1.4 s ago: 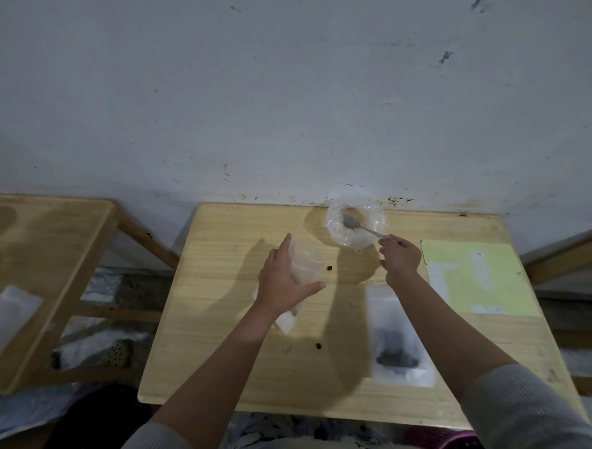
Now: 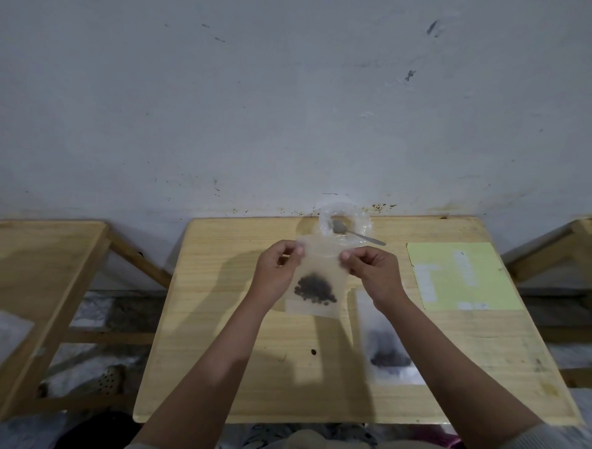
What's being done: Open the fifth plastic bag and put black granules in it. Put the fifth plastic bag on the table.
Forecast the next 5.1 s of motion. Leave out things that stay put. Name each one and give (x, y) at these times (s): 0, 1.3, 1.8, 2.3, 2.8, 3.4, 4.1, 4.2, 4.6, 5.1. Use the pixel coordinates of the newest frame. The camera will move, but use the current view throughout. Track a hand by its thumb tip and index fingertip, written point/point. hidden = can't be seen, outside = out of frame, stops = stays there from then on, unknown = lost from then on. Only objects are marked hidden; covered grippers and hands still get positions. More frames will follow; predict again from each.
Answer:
metal spoon: (356, 234) (356, 234) (356, 234) (356, 234) (356, 234) (356, 234) (359, 232) (358, 231) (364, 232) (399, 228)
clear zip bag of black granules: (316, 276) (376, 283) (390, 284) (401, 285) (406, 318) (391, 333) stops
left hand: (300, 248)/(305, 248) (371, 261)/(372, 257) (373, 254)/(379, 255) (373, 256)/(382, 256) (384, 304)/(366, 279) (380, 327)/(369, 306) (333, 243)/(323, 225) (332, 239)/(323, 222) (330, 233)/(320, 218) (323, 233)/(311, 218)
right hand: (341, 256)/(343, 257) (379, 263)/(383, 261) (395, 259)/(402, 261) (413, 257)/(427, 268) (415, 285)/(428, 283) (395, 323)/(404, 307) (381, 240)/(384, 241) (379, 242)/(379, 243) (396, 247)/(387, 247) (419, 257)/(418, 256)

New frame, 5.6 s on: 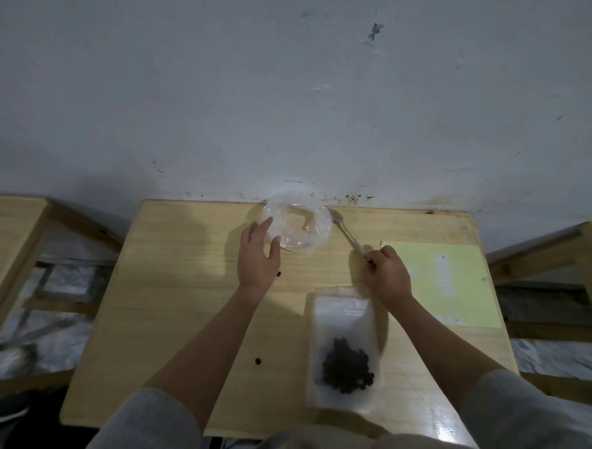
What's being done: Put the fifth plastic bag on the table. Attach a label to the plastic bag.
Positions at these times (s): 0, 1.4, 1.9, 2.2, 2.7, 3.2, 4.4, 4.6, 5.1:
clear zip bag of black granules: (344, 352) (344, 352) (344, 354) (346, 357) (353, 351) (371, 330) (389, 324) (388, 330) (395, 351)
small white label: hidden hidden hidden hidden (443, 272) (442, 256) (373, 275) (369, 279) (368, 280)
left hand: (277, 238)/(270, 220) (310, 332)/(298, 311) (319, 323)/(322, 316) (314, 322)/(326, 308) (327, 316)/(327, 302) (344, 299)/(345, 285) (368, 282)/(360, 264) (368, 284)/(356, 266) (366, 284)/(355, 266)
right hand: (369, 263)/(369, 260) (363, 309)/(368, 296) (367, 327)/(372, 315) (400, 315)/(401, 308) (439, 277)/(447, 270) (450, 258)/(444, 255) (379, 276)/(391, 277) (375, 280)/(401, 276) (377, 284)/(402, 267)

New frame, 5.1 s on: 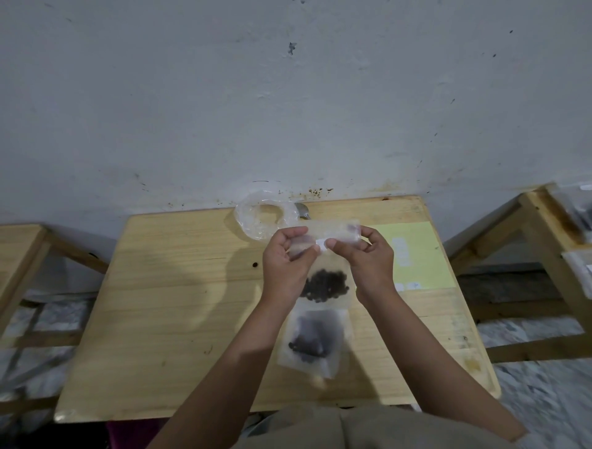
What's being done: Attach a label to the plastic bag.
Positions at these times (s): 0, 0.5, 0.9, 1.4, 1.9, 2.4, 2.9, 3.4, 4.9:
clear zip bag of black granules: (326, 270) (311, 276) (313, 286) (394, 322) (436, 333) (443, 319) stops
clear zip bag of black granules: (314, 341) (314, 341) (314, 341) (314, 341) (314, 341) (341, 320) (332, 315) (340, 293) (355, 269)
small white label: (322, 244) (314, 254) (324, 254) (393, 295) (411, 312) (411, 313) (411, 314) (411, 314) hidden
small white label: hidden hidden hidden hidden hidden hidden (401, 242) (400, 236) (342, 253)
left hand: (318, 244)/(306, 230) (307, 251)/(294, 239) (313, 273)/(304, 245) (386, 321)/(374, 281) (406, 344)/(398, 301) (328, 293)/(313, 273) (320, 298)/(307, 280) (314, 273)/(312, 258) (334, 253)/(327, 242)
right hand: (326, 243)/(347, 228) (323, 248)/(325, 251) (337, 270)/(349, 257) (399, 317)/(412, 300) (423, 336)/(433, 318) (391, 296)/(392, 285) (401, 241)/(410, 238) (409, 240)/(407, 239) (352, 248)/(380, 234)

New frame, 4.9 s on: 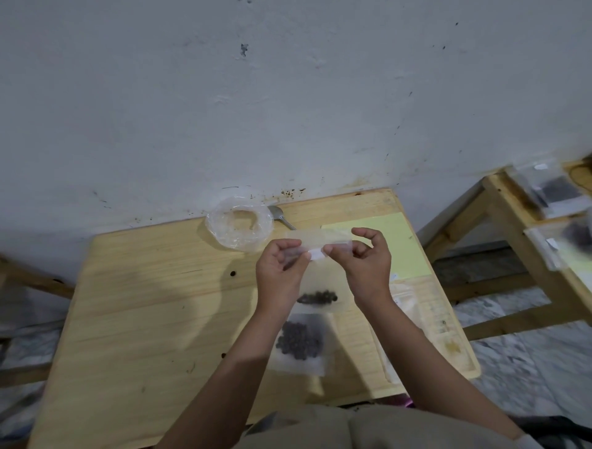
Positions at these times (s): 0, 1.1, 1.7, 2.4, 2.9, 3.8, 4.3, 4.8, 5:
clear zip bag of black granules: (319, 275) (408, 327) (410, 325) (410, 325) (410, 325) (410, 325) (410, 325) hidden hidden
clear zip bag of black granules: (301, 343) (308, 326) (308, 311) (311, 293) (324, 286) (324, 288) (370, 309) (400, 330) (396, 327)
small white label: (316, 254) (392, 300) (392, 300) (392, 300) hidden hidden hidden hidden hidden
small white label: hidden (380, 242) (381, 240) (376, 229) (322, 256) (319, 261) (365, 271) (393, 294) (391, 295)
left hand: (309, 254)/(301, 244) (296, 316)/(291, 303) (280, 298)/(286, 290) (290, 279)/(291, 270) (309, 267)/(312, 251) (315, 262)/(308, 258) (351, 284)/(345, 260) (367, 323)/(368, 303) (311, 310)/(302, 291)
right hand: (326, 248)/(352, 231) (400, 316)/(408, 294) (381, 241)/(385, 239) (380, 227)/(380, 230) (323, 254)/(335, 253) (328, 259)/(337, 254) (382, 291)/(383, 278) (398, 316)/(409, 298) (401, 319)/(407, 300)

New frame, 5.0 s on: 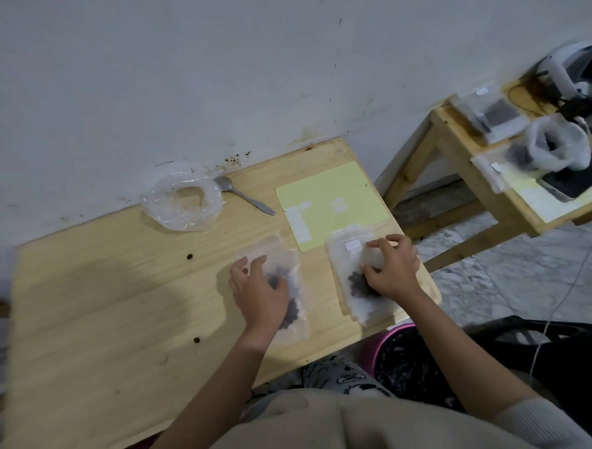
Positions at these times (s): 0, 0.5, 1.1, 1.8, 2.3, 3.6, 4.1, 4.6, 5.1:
clear zip bag of black granules: (285, 292) (273, 276) (261, 231) (220, 254) (212, 301) (269, 273) (353, 265) (357, 271) (366, 277)
clear zip bag of black granules: hidden hidden hidden (286, 292) (286, 292) (286, 292) (286, 292) (279, 278) (279, 272)
small white label: (338, 202) (338, 202) (337, 197) (262, 234) (260, 245) (264, 241) (339, 238) (341, 249) (341, 251)
left hand: (277, 277)/(265, 259) (268, 275)/(257, 267) (261, 250)/(253, 236) (256, 245)/(248, 233) (258, 251)/(243, 246) (263, 270)/(252, 246) (282, 264)/(268, 247) (279, 273)/(253, 257) (259, 259)/(251, 249)
right hand: (365, 266)/(369, 247) (342, 209)/(344, 201) (345, 195)/(348, 196) (267, 233)/(278, 231) (262, 246)/(272, 243) (336, 206)/(339, 203) (363, 245)/(361, 230) (357, 234)/(358, 223) (344, 207)/(345, 207)

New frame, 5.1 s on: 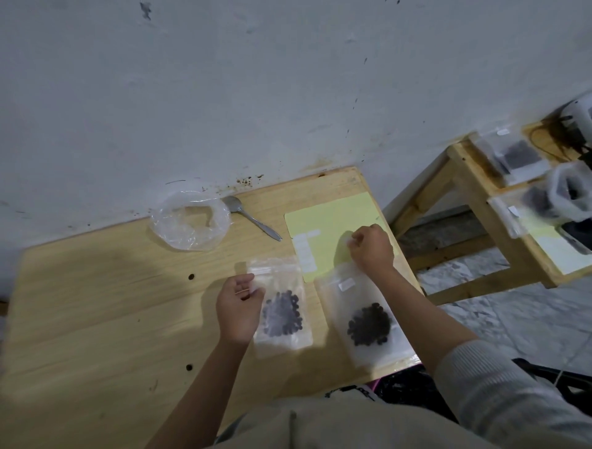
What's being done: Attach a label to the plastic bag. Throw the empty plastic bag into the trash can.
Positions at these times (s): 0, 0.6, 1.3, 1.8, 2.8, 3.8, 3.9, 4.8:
clear zip bag of black granules: (281, 305) (286, 296) (282, 302) (309, 314) (362, 317) stops
small white label: (352, 240) (300, 255) (278, 273) (305, 279) (353, 288) stops
left hand: (262, 288)/(254, 277) (266, 279)/(266, 254) (276, 274)/(255, 264) (296, 293)/(279, 276) (358, 323)/(340, 289) (158, 354)/(156, 324) (150, 354)/(146, 323) (154, 356)/(145, 325)
right hand: (353, 239)/(354, 239) (306, 253)/(312, 254) (280, 269)/(288, 271) (312, 273)/(323, 267) (371, 305)/(373, 285) (195, 362)/(204, 343) (187, 374)/(196, 354) (188, 286)/(202, 273)

